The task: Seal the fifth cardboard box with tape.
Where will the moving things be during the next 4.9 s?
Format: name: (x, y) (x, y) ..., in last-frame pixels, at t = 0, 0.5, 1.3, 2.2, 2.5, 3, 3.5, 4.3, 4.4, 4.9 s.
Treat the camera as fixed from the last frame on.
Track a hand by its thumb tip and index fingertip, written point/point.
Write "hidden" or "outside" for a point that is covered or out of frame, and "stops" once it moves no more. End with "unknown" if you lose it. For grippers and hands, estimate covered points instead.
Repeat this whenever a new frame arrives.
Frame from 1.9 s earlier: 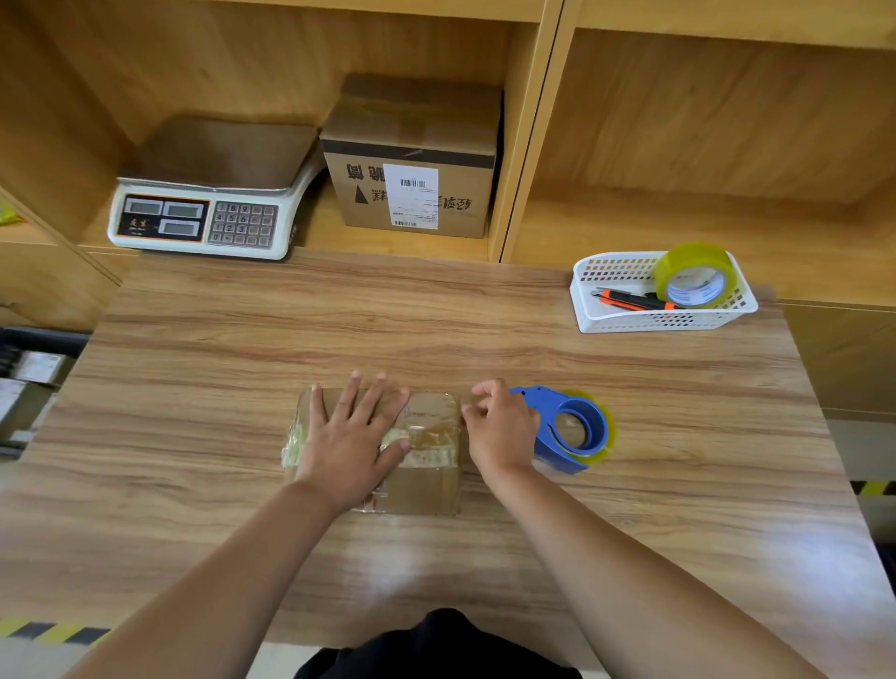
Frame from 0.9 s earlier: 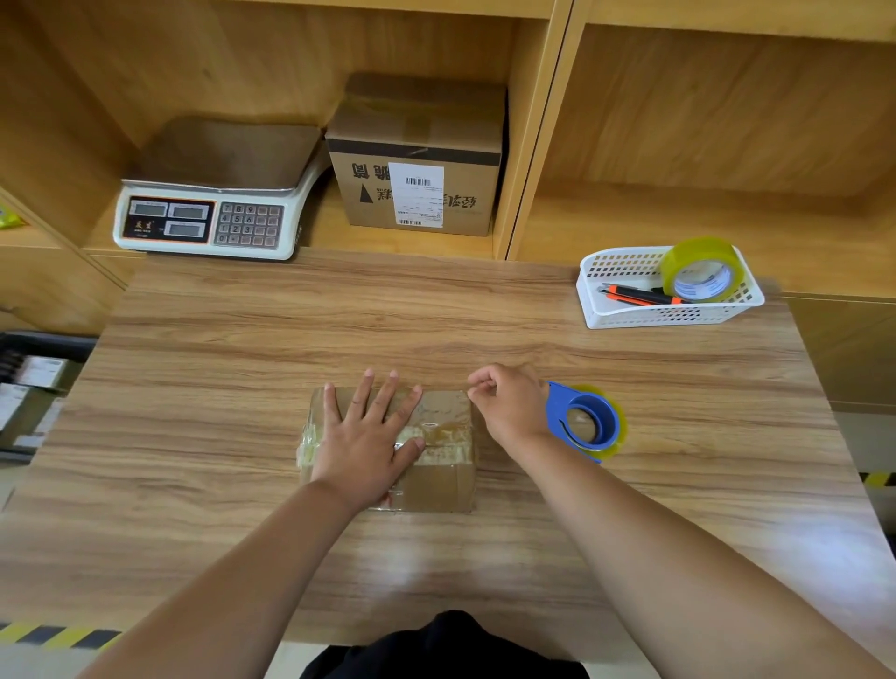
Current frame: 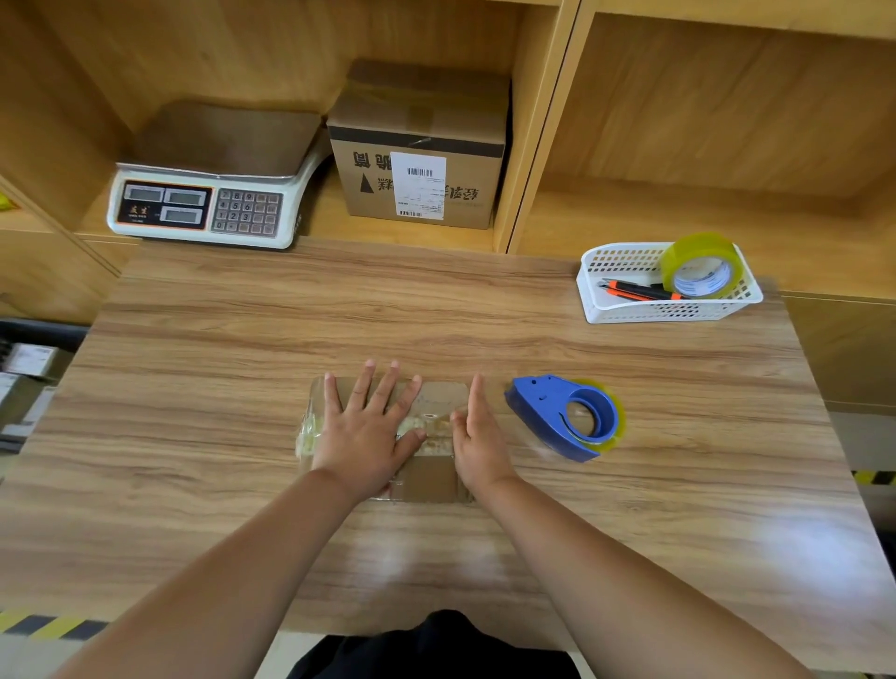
small taped cardboard box: (392, 440) (391, 438) (394, 437) (394, 437) (395, 438) (383, 436) (351, 437) (333, 431) (325, 425) (269, 416)
blue tape dispenser: (566, 414) (566, 414) (566, 414) (566, 414) (566, 414) (566, 414) (576, 406) (555, 398) (537, 389) (387, 336)
left hand: (424, 425)/(415, 369) (426, 439)/(441, 384) (424, 394)/(400, 369) (407, 371)/(404, 376) (403, 372)/(397, 351) (430, 477)/(431, 400) (379, 457)/(383, 401) (324, 481)/(308, 422) (309, 493)/(302, 419) (208, 507)/(221, 412)
right hand: (452, 412)/(479, 371) (453, 414)/(478, 373) (430, 392)/(442, 378) (458, 373)/(449, 374) (460, 395)/(471, 367) (430, 452)/(441, 396) (498, 463)/(497, 415) (566, 427)/(565, 398) (547, 417)/(549, 389) (331, 375)/(387, 329)

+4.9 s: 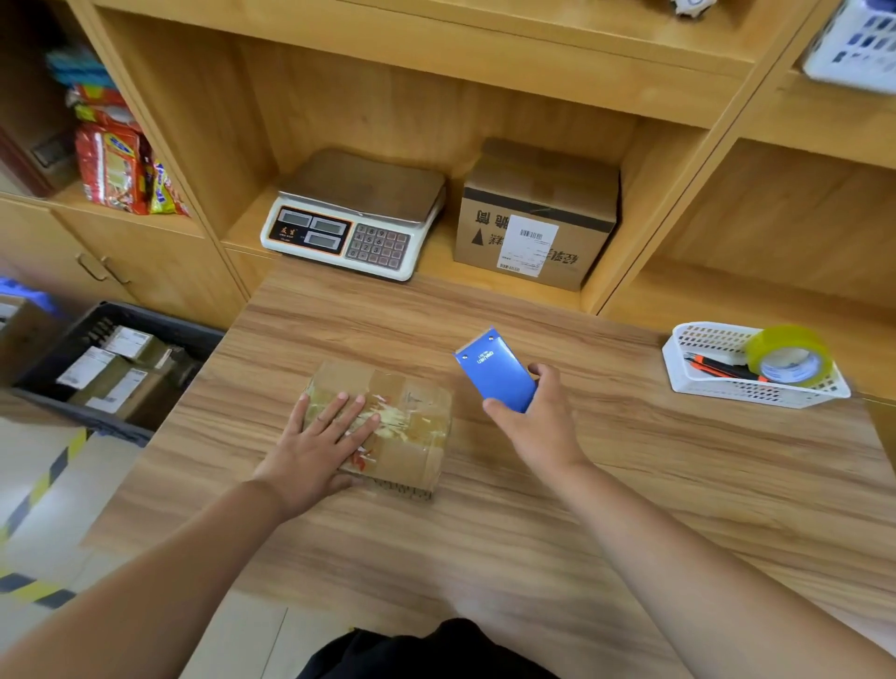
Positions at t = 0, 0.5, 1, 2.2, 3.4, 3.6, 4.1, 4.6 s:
small taped cardboard box: (379, 427) (354, 423) (344, 426) stops
blue tape dispenser: (497, 372) (459, 410) (459, 432) (343, 407) (392, 404) (390, 406) stops
left hand: (336, 499)/(364, 414) (357, 393)/(351, 367) (364, 377)/(419, 399) (271, 373)/(270, 379) (242, 368)/(238, 384) (246, 369)/(241, 386) (251, 378)/(241, 392) (269, 394)/(269, 404)
right hand: (485, 397)/(526, 365) (468, 436)/(479, 391) (463, 464)/(475, 408) (329, 433)/(343, 377) (378, 428)/(396, 391) (380, 426)/(397, 393) (379, 423)/(391, 388) (378, 417)/(392, 388)

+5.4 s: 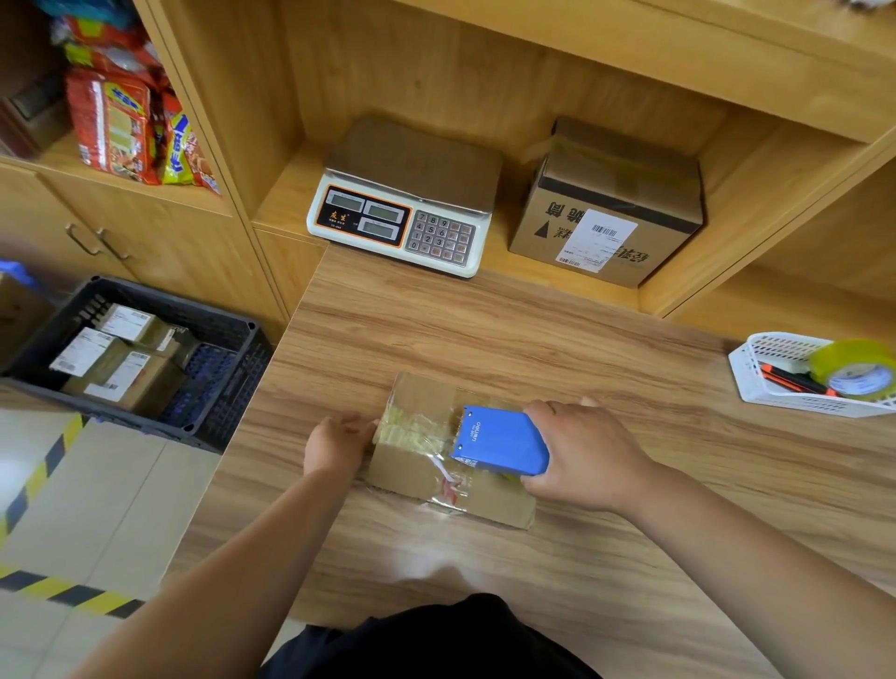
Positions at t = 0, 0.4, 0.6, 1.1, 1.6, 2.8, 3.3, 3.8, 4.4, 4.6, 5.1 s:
small taped cardboard box: (449, 454) (450, 455) (452, 458) (458, 458) (476, 456) (484, 454) (471, 450) (480, 454) (493, 433) (488, 429) (469, 455)
blue tape dispenser: (501, 440) (502, 441) (504, 440) (518, 439) (611, 470) (590, 477) (589, 480) (592, 482) (632, 447) (616, 436) (531, 407)
left hand: (372, 421)/(361, 421) (364, 387)/(374, 377) (431, 387)/(430, 353) (452, 400)/(439, 360) (455, 406)/(443, 356) (486, 420)/(466, 368) (554, 524)/(562, 416) (406, 412)/(369, 409) (414, 418)/(410, 441) (418, 413)/(391, 392) (499, 458)/(492, 316)
right hand: (521, 464)/(527, 427) (521, 464)/(529, 427) (522, 462)/(532, 429) (523, 474)/(511, 377) (620, 504)/(597, 411) (602, 501)/(582, 426) (602, 507)/(585, 429) (604, 507)/(589, 430) (637, 486)/(627, 392) (624, 471)/(612, 374) (541, 433)/(518, 326)

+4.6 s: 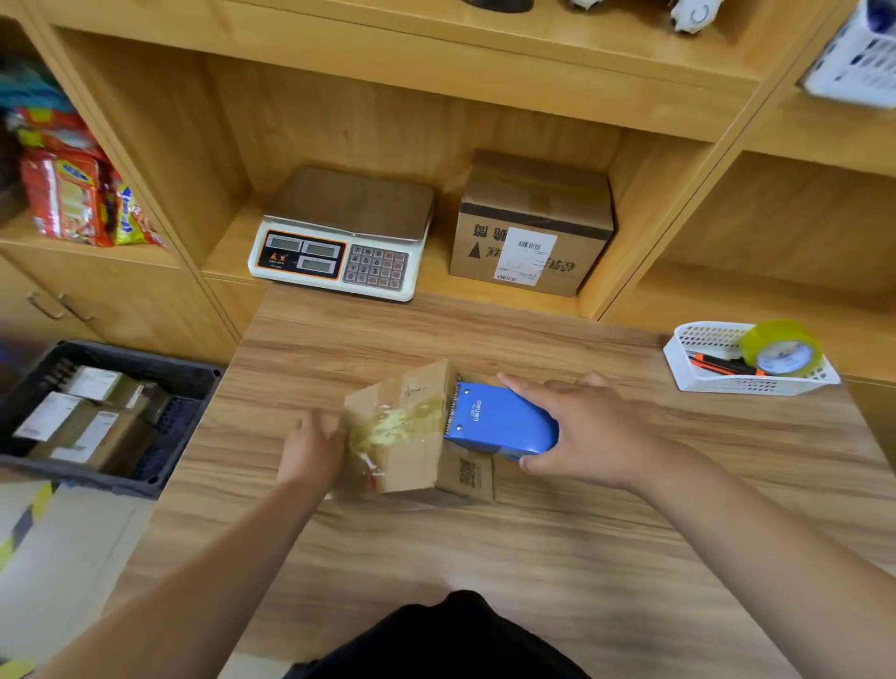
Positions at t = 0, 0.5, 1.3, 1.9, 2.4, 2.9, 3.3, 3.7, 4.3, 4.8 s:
small taped cardboard box: (412, 435) (364, 453) (335, 431) (339, 431) (277, 430) (315, 465) (380, 483) (384, 486) (400, 472) (409, 469)
blue tape dispenser: (503, 420) (409, 398) (442, 395) (468, 418) (354, 412) (324, 429) (368, 451) (376, 447) (515, 453) (581, 469)
left hand: (343, 427)/(319, 411) (394, 453)/(379, 322) (318, 437)/(322, 338) (320, 441)/(329, 345) (228, 444)/(246, 349) (275, 473)/(246, 385) (337, 488)/(335, 387) (344, 495)/(349, 392) (351, 500)/(350, 393) (355, 499)/(354, 396)
right hand: (512, 452)/(494, 363) (420, 421)/(391, 326) (449, 419)/(416, 332) (469, 439)/(443, 366) (360, 433)/(340, 356) (334, 446)/(312, 374) (376, 464)/(355, 395) (377, 473)/(359, 400) (521, 477)/(486, 409) (584, 492)/(558, 424)

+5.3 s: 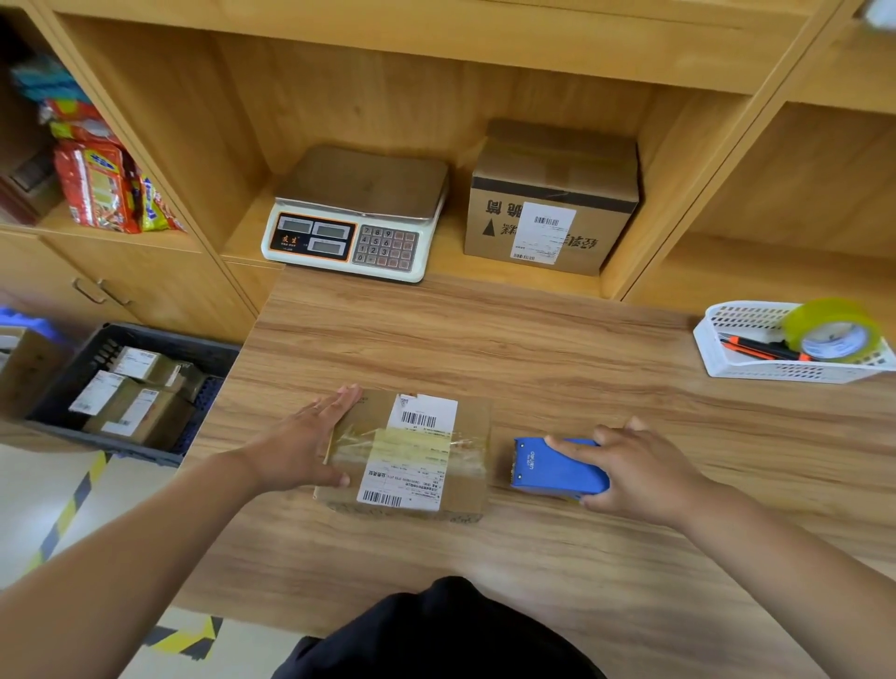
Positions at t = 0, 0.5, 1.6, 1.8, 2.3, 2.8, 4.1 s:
small taped cardboard box: (407, 454) (403, 452) (280, 426) (261, 434) (247, 443) (259, 427) (266, 426)
blue tape dispenser: (560, 466) (541, 462) (293, 402) (269, 397) (255, 400) (358, 408) (430, 431)
left hand: (351, 482)/(353, 378) (345, 478)/(344, 379) (253, 397)/(260, 308) (279, 444)/(276, 319) (261, 439)/(266, 328) (259, 438)/(268, 330) (369, 391)/(365, 407)
right hand: (567, 482)/(540, 421) (547, 476)/(523, 415) (310, 414)/(286, 342) (287, 414)/(263, 340) (276, 419)/(252, 339) (375, 429)/(343, 344) (436, 465)/(415, 377)

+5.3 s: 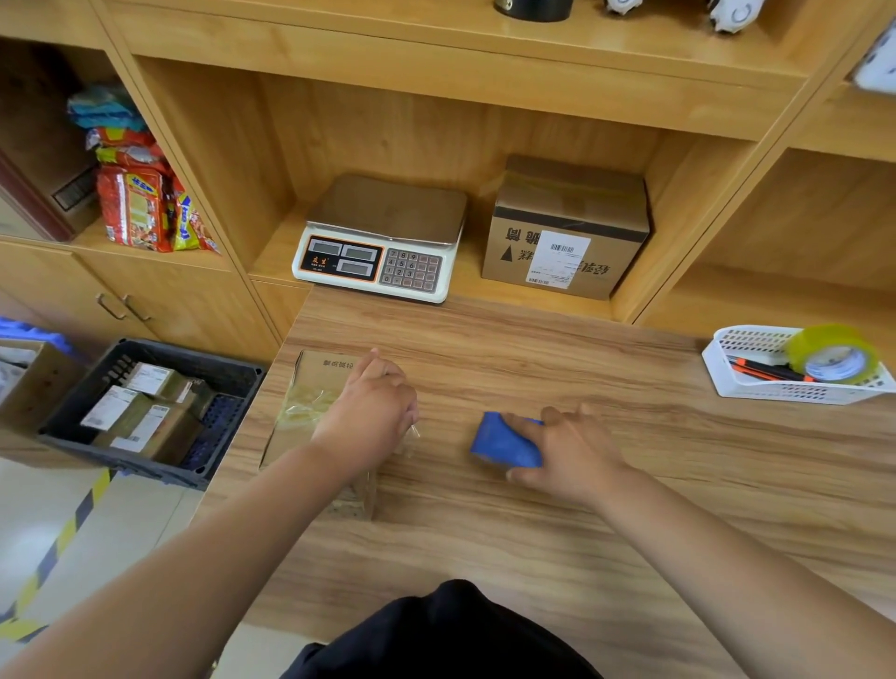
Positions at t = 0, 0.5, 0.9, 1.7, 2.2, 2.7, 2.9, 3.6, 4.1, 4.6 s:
small taped cardboard box: (328, 431) (327, 433) (330, 433) (333, 435) (328, 433) (322, 431) (321, 431) (313, 429) (396, 437) (448, 470)
blue tape dispenser: (510, 442) (582, 445) (593, 458) stops
left hand: (415, 401)/(412, 416) (396, 399)/(412, 412) (388, 405)/(411, 413) (377, 388)/(400, 351) (364, 387)/(362, 336) (358, 387)/(356, 334) (355, 384)/(353, 332) (352, 403)/(334, 323) (352, 415)/(332, 361) (389, 453)/(387, 409)
right hand: (502, 464)/(501, 405) (595, 509)/(599, 441) (409, 414)/(412, 414) (430, 420)/(433, 438) (403, 420)/(406, 437) (392, 437)/(397, 450) (388, 424)/(395, 400) (369, 447)/(399, 435) (431, 437)/(454, 454) (475, 495)/(524, 458)

